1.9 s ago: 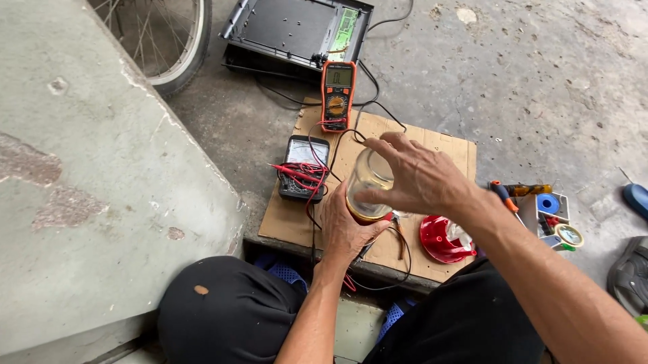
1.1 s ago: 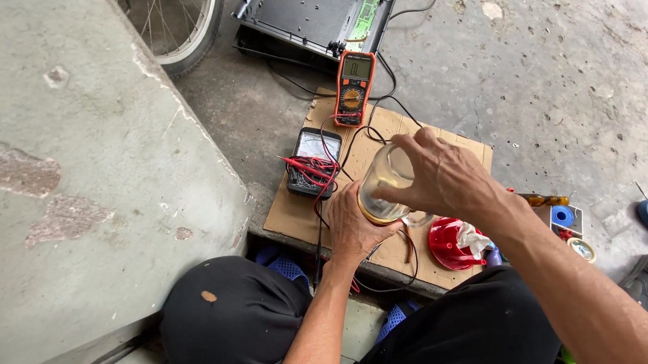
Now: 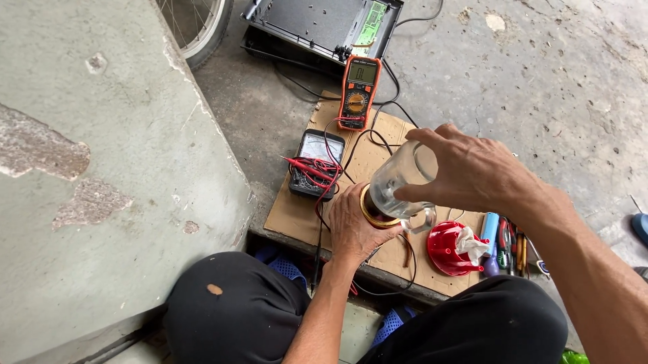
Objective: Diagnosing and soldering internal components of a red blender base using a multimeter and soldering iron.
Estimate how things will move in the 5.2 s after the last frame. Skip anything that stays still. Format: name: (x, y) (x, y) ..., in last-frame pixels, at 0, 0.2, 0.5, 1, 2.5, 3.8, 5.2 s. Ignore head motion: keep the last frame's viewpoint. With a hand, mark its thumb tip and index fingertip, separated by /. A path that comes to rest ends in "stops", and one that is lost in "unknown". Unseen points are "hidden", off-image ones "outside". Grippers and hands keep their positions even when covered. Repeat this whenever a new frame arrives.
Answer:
clear blender jar: (404, 180) (396, 185) (393, 187) (396, 183) (411, 175) (413, 166) (433, 169)
red blender base: (376, 216) (373, 219) (378, 221) (381, 221) (386, 228) (366, 209) (383, 211)
left hand: (403, 229)/(364, 181) (403, 229)/(364, 181) (401, 228)/(366, 181) (407, 226)/(369, 180) (417, 222)/(380, 176) (408, 206)/(367, 177) (319, 211)/(326, 207)
right hand: (398, 199)/(410, 133) (387, 203)/(402, 141) (372, 172)/(415, 154) (395, 212)/(387, 151) (394, 186)/(423, 124) (418, 204)/(396, 201) (392, 231)/(408, 208)

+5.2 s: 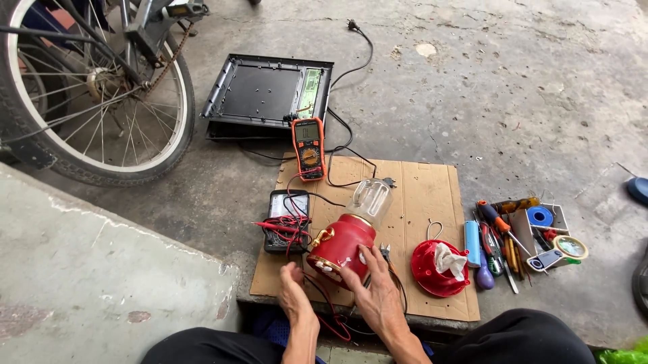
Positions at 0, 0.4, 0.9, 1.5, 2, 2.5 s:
red blender base: (342, 251) (346, 252) (358, 245) (360, 232) (353, 228) (360, 230)
left hand: (285, 267)/(297, 260) (301, 263)/(312, 262) (322, 229)/(330, 214) (326, 205)/(333, 196) (324, 202)/(331, 191) (287, 215)/(292, 206)
right hand: (346, 269)/(365, 241) (358, 238)/(378, 227) (397, 231)/(380, 226) (397, 248)/(362, 252) (401, 259)/(392, 267) (360, 285)/(363, 304)

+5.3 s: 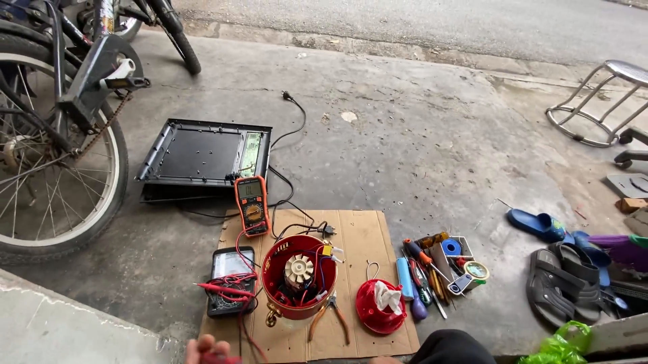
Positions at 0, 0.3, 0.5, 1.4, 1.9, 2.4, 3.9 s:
red multimeter probe: hidden (217, 355) (219, 322) (248, 277) (252, 277) (254, 278) (286, 268)
black multimeter probe: hidden (376, 358) (391, 305) (333, 208) (317, 210) (310, 214) (319, 219)

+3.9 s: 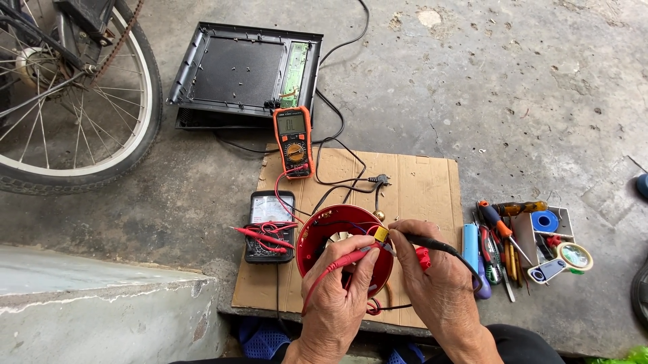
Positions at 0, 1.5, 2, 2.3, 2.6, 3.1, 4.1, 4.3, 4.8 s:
red multimeter probe: (349, 259) (354, 263) (352, 264) (343, 259) (324, 270) (317, 280) (325, 281) (325, 283) (318, 290)
black multimeter probe: (421, 241) (423, 242) (426, 241) (425, 242) (430, 239) (436, 240) (441, 222) stops
left hand: (377, 258)/(368, 238) (379, 258)/(372, 241) (380, 260)/(371, 241) (367, 258)/(360, 239) (343, 268)/(336, 248) (335, 276)/(328, 258) (350, 281)/(345, 267) (350, 282)/(347, 266) (345, 288)/(335, 275)
right hand: (393, 242)/(397, 229) (398, 245)/(400, 236) (400, 245)/(403, 232) (400, 244)/(402, 231) (402, 242)/(405, 228) (403, 235)/(408, 222) (414, 223)/(416, 214) stops

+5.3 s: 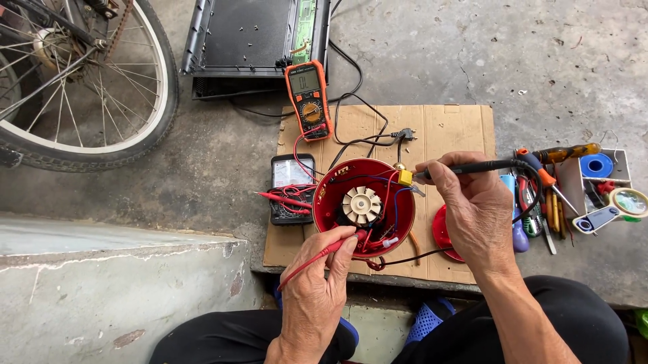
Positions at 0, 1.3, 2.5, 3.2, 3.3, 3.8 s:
red multimeter probe: (333, 248) (334, 253) (339, 253) (285, 270) (288, 263) (294, 274)
left hand: (356, 247)/(350, 229) (358, 250)/(355, 235) (361, 251)/(357, 235) (258, 247)/(293, 253) (259, 244)/(296, 239) (275, 240)/(302, 238)
right hand: (433, 174)/(437, 162) (429, 174)/(435, 164) (428, 175)/(434, 165) (430, 171)/(436, 163) (431, 172)/(437, 164) (449, 165)/(439, 158)

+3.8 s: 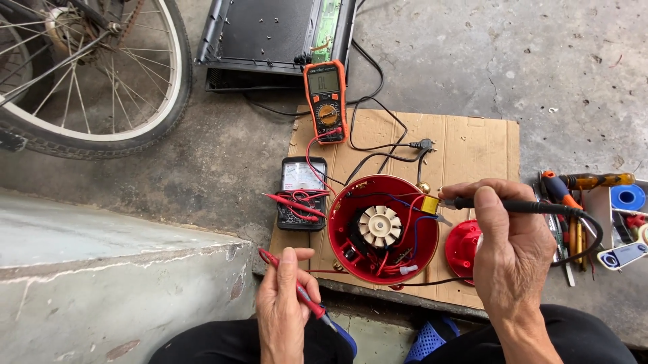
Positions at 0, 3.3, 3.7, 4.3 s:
red blender base: (383, 230) (383, 230) (383, 230) (367, 235)
black multimeter probe: (501, 205) (486, 262) (471, 252) hidden
right hand: (487, 195)/(475, 186) (467, 253)/(461, 249) (459, 242)/(445, 242) (412, 210)/(414, 186)

